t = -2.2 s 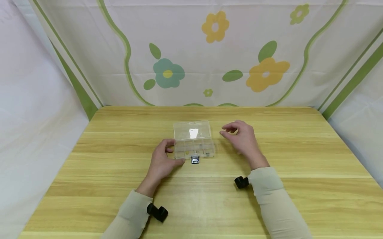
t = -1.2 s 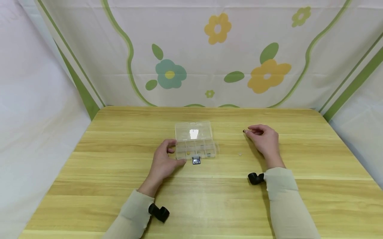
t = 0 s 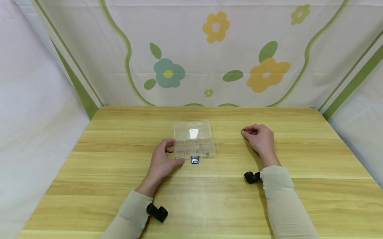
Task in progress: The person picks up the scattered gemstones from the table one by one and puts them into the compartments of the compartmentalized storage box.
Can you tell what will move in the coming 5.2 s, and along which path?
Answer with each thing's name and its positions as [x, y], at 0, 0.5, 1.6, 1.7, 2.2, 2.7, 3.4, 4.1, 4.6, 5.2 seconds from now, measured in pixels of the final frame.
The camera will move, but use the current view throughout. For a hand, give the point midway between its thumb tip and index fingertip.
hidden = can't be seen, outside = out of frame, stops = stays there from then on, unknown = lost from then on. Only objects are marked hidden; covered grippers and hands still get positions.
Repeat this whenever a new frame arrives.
dark red gemstone: [243, 131] [242, 131] [226, 129] [222, 130] [206, 134] [191, 145] [182, 153] [178, 154] stops
right hand: [244, 131] [244, 131] [227, 130] [224, 130] [206, 136] [190, 147] [181, 154] [181, 155] stops

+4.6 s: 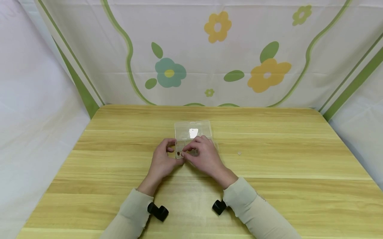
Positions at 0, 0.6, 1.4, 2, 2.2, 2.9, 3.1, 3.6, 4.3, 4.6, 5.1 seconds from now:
clear gemstone: [239, 153] [239, 153] [239, 153] [239, 153] [239, 153] [239, 153] [239, 153] [239, 153] [238, 151] [237, 146] [235, 140]
right hand: [182, 155] [184, 156] [211, 143] [229, 144] [234, 147] [240, 154] [240, 154] [240, 154] [239, 151] [239, 147] [237, 140]

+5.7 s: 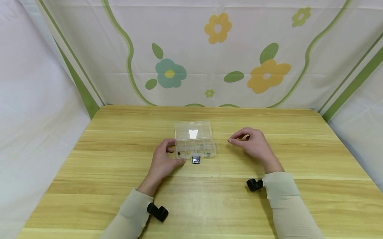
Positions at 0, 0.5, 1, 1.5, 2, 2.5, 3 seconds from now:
clear gemstone: [230, 140] [222, 138] [213, 138] [206, 140] [195, 141] [186, 143] [184, 143]
right hand: [231, 140] [222, 138] [213, 139] [205, 141] [194, 143] [184, 145] [183, 145]

